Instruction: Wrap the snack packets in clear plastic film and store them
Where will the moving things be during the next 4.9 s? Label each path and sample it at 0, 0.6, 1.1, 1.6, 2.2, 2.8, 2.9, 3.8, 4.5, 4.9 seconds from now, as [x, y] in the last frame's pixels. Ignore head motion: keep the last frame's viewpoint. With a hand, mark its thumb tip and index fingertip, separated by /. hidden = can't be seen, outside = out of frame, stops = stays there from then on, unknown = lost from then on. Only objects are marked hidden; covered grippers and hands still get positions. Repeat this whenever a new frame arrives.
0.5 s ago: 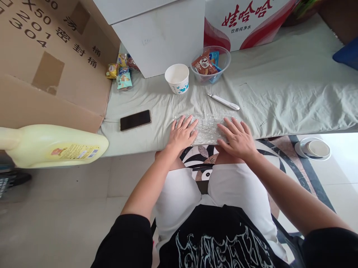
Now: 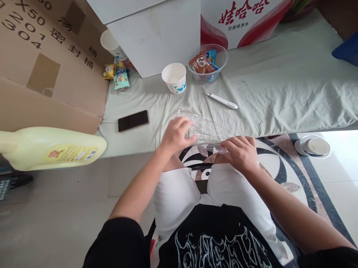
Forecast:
clear plastic film: [206, 131] [200, 150] [203, 132] [199, 132] [200, 133] [194, 130] [194, 131] [202, 130] [199, 147] [171, 105]
left hand: [194, 133]/[193, 125] [196, 143]/[198, 145] [193, 136]/[193, 137] [184, 134]/[184, 130] [190, 141]/[195, 141] [186, 127]/[185, 116] [183, 127]/[184, 117] [199, 136]/[194, 137] [193, 135]/[195, 142] [171, 105]/[163, 102]
right hand: [222, 145]/[222, 146] [221, 144]/[215, 135] [216, 133]/[214, 132] [216, 131]/[218, 119] [214, 140]/[210, 140] [206, 135]/[201, 129] [203, 139]/[200, 131] unknown

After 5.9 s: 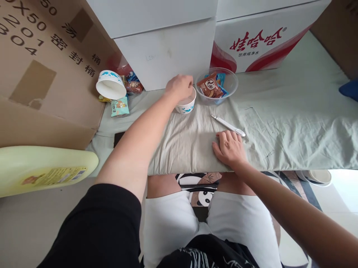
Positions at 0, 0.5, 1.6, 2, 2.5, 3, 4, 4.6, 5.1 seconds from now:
mint green snack packet: [120, 106] [118, 107] [167, 116] [201, 139] [203, 136] [205, 138] [206, 139] [206, 138] [207, 145]
white utility knife: [229, 126] [229, 126] [229, 126] [229, 126] [229, 126] [226, 129] [219, 147] [260, 142] [254, 141]
left hand: [188, 94]/[188, 92] [131, 111]/[125, 107] [164, 122]/[164, 114] [192, 123]/[188, 129] [201, 141]/[195, 127] [203, 144]/[193, 125] [205, 144]/[195, 127] [205, 141]/[194, 130] [185, 130]/[182, 138]
right hand: [215, 141]/[216, 139] [216, 143]/[217, 141] [216, 142]/[217, 140] [216, 141]/[217, 139] [219, 141]/[218, 137] [232, 137]/[228, 129] [230, 157]/[222, 149] [267, 154]/[260, 143] [255, 155]/[245, 145]

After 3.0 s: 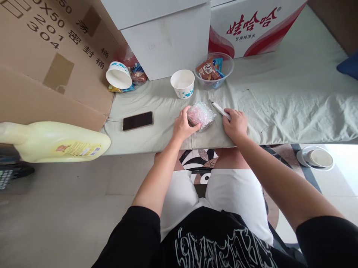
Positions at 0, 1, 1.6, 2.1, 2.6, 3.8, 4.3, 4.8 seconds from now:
clear plastic film: [201, 115] [202, 117] [203, 116] [193, 116] [192, 116] [190, 116] stops
white utility knife: [222, 111] [214, 124] [249, 117] [245, 117] [253, 110] [253, 116] stops
left hand: [200, 125]/[191, 107] [202, 124]/[193, 109] [202, 121]/[192, 112] [183, 109]/[180, 118] [184, 109]/[180, 119] [169, 108]/[166, 103] [177, 112]/[176, 111] [173, 112]/[170, 114]
right hand: [227, 116]/[224, 111] [223, 132]/[217, 127] [255, 126]/[250, 119] [247, 130]/[237, 122] [239, 128]/[243, 116] [229, 125]/[225, 114] [221, 124]/[216, 121] [210, 143]/[206, 146]

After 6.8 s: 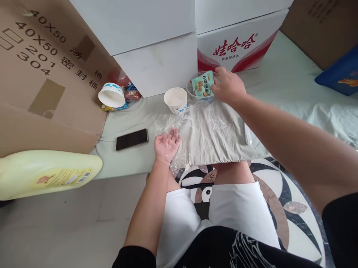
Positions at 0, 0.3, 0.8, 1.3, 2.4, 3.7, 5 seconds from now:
clear plastic film: [178, 138] [185, 138] [198, 144] [207, 142] [200, 141] [199, 143] [198, 155]
left hand: [164, 135]/[163, 142] [169, 135]/[168, 139] [175, 137]/[174, 135] [188, 178]/[193, 163] [167, 135]/[169, 141] [197, 162]/[195, 149] [181, 152]/[181, 162]
right hand: [214, 89]/[213, 78] [215, 133]/[209, 115] [226, 152]/[225, 154] [234, 152]/[234, 155] [230, 145]/[227, 133] [219, 162]/[211, 155] [219, 152]/[215, 150]

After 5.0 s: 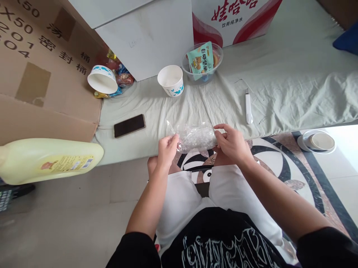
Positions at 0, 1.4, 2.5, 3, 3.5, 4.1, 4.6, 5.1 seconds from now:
clear plastic film: [195, 137] [199, 150] [184, 116] [186, 125] [189, 111] [182, 110] [158, 98] [166, 88]
left hand: [178, 135]/[178, 145] [184, 145]/[186, 145] [171, 111]/[168, 104] [173, 105]/[174, 98] [187, 108]/[186, 108] [180, 105]/[176, 102] [161, 99]/[152, 99] unknown
right hand: [217, 132]/[213, 131] [204, 148]/[205, 147] [187, 103]/[191, 114] [182, 128]/[192, 129] [187, 108]/[188, 107] [186, 113]/[192, 104] [194, 106]/[194, 102] [200, 100]/[198, 97]

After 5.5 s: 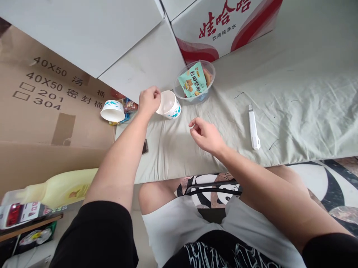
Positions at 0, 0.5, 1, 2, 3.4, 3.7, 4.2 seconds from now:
white utility knife: [253, 128] [253, 128] [253, 128] [253, 128] [185, 127] [185, 127] [183, 130]
brown snack packet in clear film: [130, 106] [136, 107] [136, 109] [181, 140] [179, 131] [179, 129] [171, 125]
white paper cup with blue print: [113, 111] [113, 111] [112, 113] [128, 113] stops
left hand: [157, 99]/[162, 97] [141, 111]/[137, 105] [140, 111]/[139, 106] [168, 134]/[175, 129] [179, 136]/[175, 124] [175, 132]/[172, 122] [167, 131]/[163, 121]
right hand: [192, 132]/[190, 129] [184, 138]/[183, 136] [184, 138]/[182, 137] [187, 133]/[182, 132] [192, 129]/[187, 123] [192, 129]/[185, 124] [190, 133]/[183, 129]

